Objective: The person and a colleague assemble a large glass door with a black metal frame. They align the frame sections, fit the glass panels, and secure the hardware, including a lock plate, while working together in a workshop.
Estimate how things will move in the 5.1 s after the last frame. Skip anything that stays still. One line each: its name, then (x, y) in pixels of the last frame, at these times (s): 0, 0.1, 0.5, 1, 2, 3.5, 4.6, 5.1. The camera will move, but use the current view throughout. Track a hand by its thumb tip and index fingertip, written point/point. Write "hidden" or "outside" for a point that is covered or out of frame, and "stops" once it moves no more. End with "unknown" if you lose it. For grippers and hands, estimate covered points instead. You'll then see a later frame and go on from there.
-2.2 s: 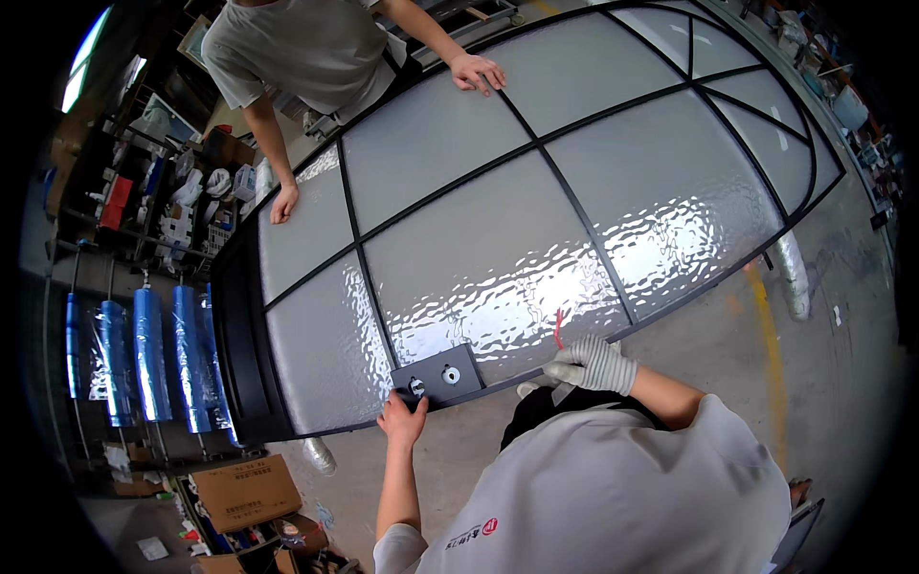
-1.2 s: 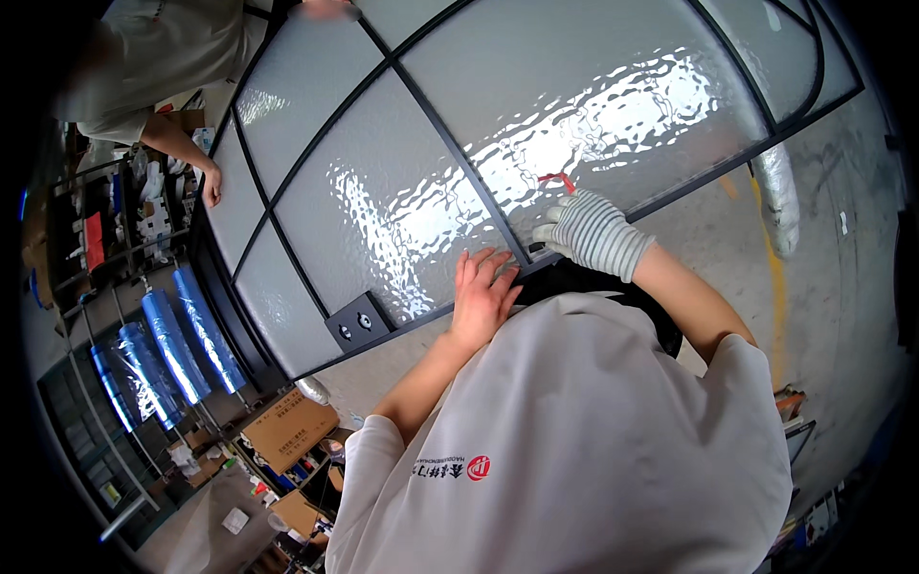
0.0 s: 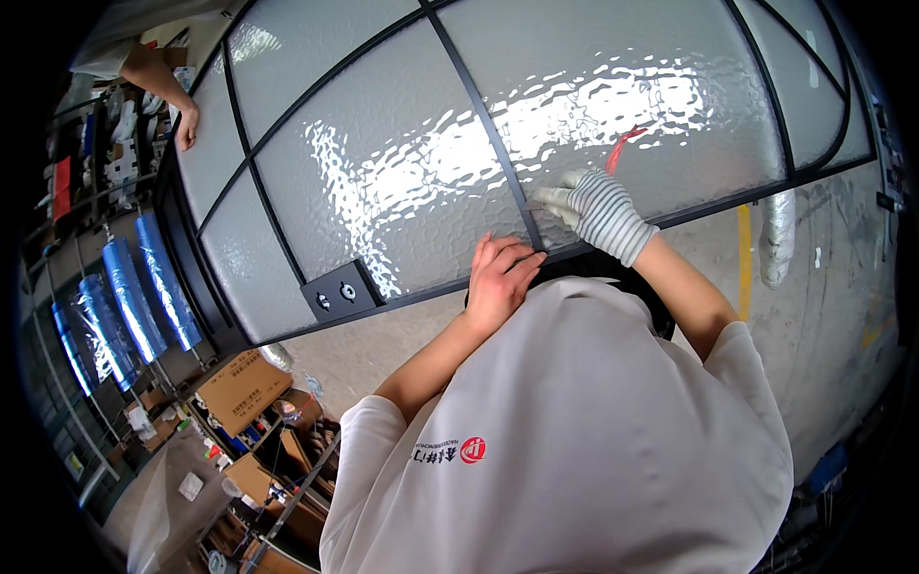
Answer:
metal scraper blade with red ribbon: (547, 214) (546, 215) (546, 213) (545, 207) (555, 232) (562, 253) (557, 261) (566, 258)
left hand: (535, 272)/(541, 258) (536, 272)/(542, 257) (537, 273)/(544, 257) (538, 272)/(545, 258) (532, 272)/(537, 261) (523, 277)/(539, 265) (510, 272)/(527, 254) (508, 266)/(528, 254)
right hand: (552, 212)/(542, 199) (554, 214)/(543, 201) (556, 213)/(546, 199) (555, 209)/(544, 195) (567, 233)/(556, 224) (573, 261)/(569, 241) (559, 277)/(571, 258) (566, 273)/(575, 258)

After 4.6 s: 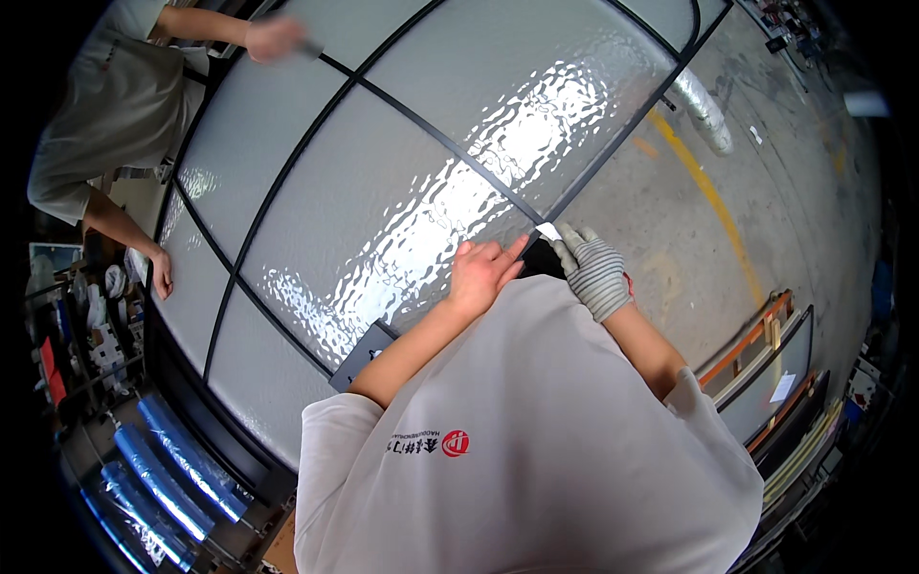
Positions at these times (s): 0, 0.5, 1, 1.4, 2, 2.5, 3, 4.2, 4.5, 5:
metal scraper blade with red ribbon: (551, 234) (558, 228) (557, 225) (566, 224) (573, 217) (585, 195) (539, 210) (591, 235) (585, 206) (565, 227)
left hand: (518, 267)/(524, 241) (515, 261)/(525, 239) (513, 263)/(525, 241) (527, 251)/(543, 222) (528, 248)/(544, 217) (546, 236)/(538, 234) (511, 217)/(513, 216) (546, 240)/(558, 210) (543, 238)/(551, 209) (521, 260)/(536, 237)
right hand: (561, 246)/(561, 225) (565, 240)/(565, 224) (565, 235)/(566, 218) (574, 234)/(576, 215) (577, 230)/(580, 210) (588, 193)/(582, 191) (531, 217)/(538, 213) (587, 230)/(590, 236) (596, 213)/(591, 199) (571, 237)/(566, 218)

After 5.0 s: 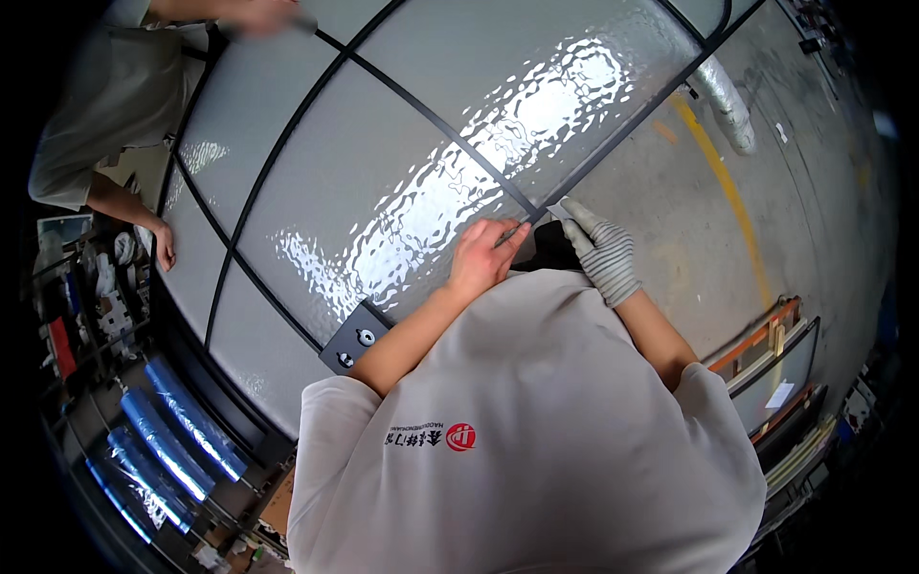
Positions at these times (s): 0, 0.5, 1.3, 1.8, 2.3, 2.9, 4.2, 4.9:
metal scraper blade with red ribbon: (561, 215) (550, 220) (551, 220) (550, 218) (553, 215) (551, 214) (546, 214) (526, 235)
left hand: (513, 247)/(529, 224) (507, 246)/(530, 220) (513, 247)/(532, 219) (513, 246)/(531, 218) (509, 245)/(531, 217) (511, 245)/(530, 217) (492, 207)/(477, 211) (520, 240)/(512, 220)
right hand: (567, 226)/(563, 206) (560, 234)/(558, 213) (557, 231)/(557, 213) (558, 230)/(558, 214) (557, 227)/(560, 210) (555, 228)/(562, 214) (548, 226)/(552, 219) (537, 232)/(539, 222)

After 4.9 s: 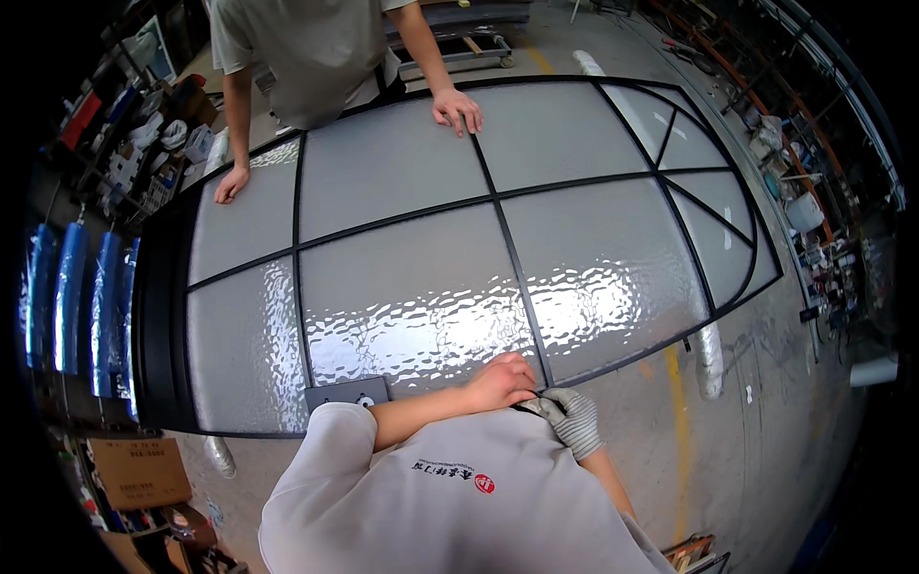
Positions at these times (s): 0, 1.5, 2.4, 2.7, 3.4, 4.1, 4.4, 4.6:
metal scraper blade with red ribbon: (534, 400) (565, 298) (506, 212) (515, 228) (560, 305) (576, 408) (608, 417) (641, 436)
left hand: (532, 401)/(533, 385) (367, 304)/(342, 283) (372, 286)/(343, 276) (376, 286)/(347, 276) (388, 275)/(357, 267) (553, 396)/(563, 377) (577, 375)/(579, 364) (591, 361)/(589, 353)
right hand: (544, 402)/(548, 396) (568, 307)/(565, 308) (511, 218)/(512, 216) (519, 237)/(522, 235) (556, 313)/(555, 319) (570, 409)/(566, 415) (606, 412)/(604, 410) (638, 438)/(635, 428)

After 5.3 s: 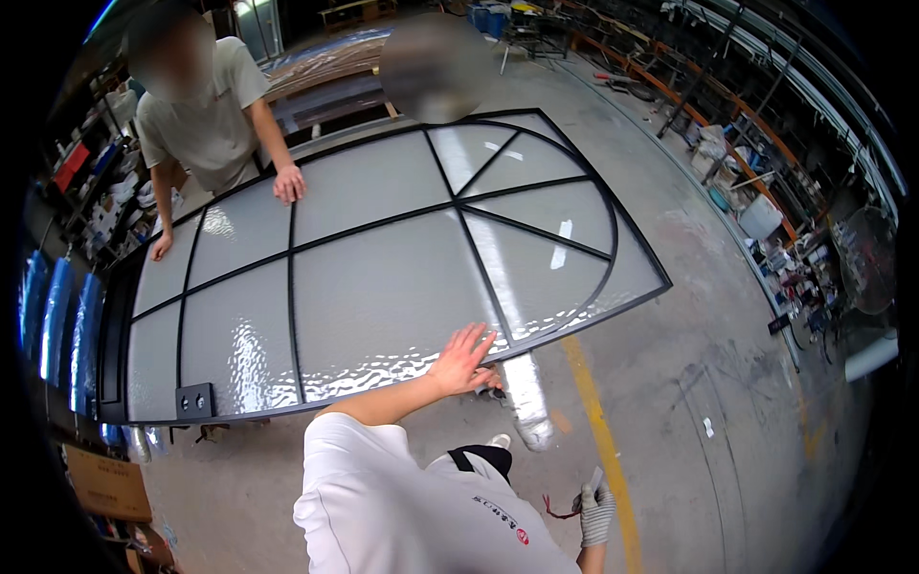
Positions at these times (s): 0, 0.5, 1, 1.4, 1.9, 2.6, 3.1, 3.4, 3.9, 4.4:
metal scraper blade with red ribbon: (595, 481) (603, 405) (642, 376) (694, 345) (681, 299) (658, 244) (653, 226) (633, 201) (566, 157) (534, 130)
left hand: (491, 370)/(491, 331) (499, 374)/(496, 335) (537, 371)/(507, 341) (626, 339)/(613, 304) (660, 309)/(654, 302) (633, 267)/(623, 243) (618, 230)/(603, 213) (617, 208)/(604, 198) (597, 195)/(580, 182) (582, 170)/(566, 163)
right hand: (586, 484)/(585, 492) (598, 411)/(597, 416) (642, 381)/(646, 386) (693, 349)/(694, 360) (684, 302)/(684, 311) (662, 247)/(666, 254) (653, 224)/(657, 231) (635, 204)/(634, 207) (570, 155)/(565, 159) (539, 127)/(534, 129)

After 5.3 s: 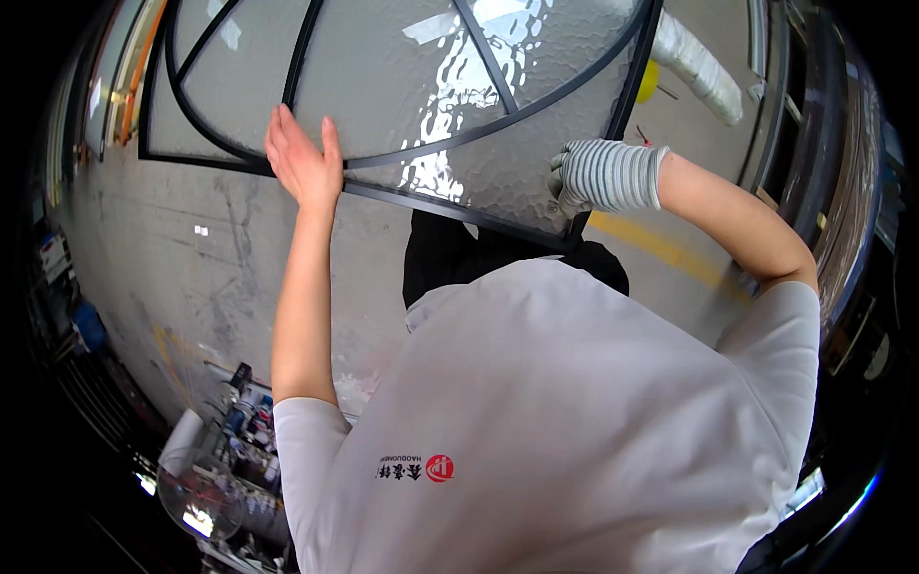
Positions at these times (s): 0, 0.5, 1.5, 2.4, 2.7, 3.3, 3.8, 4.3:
metal scraper blade with red ribbon: (557, 198) (562, 203) (556, 204) (553, 209) (555, 209) (547, 210) (537, 213) (541, 232)
right hand: (586, 194)/(583, 199) (587, 205)/(586, 202) (576, 202)/(573, 201) (577, 207)/(575, 206) (574, 211)/(573, 211) (573, 215)/(574, 215) (551, 207)/(546, 202) (566, 250)/(549, 232)

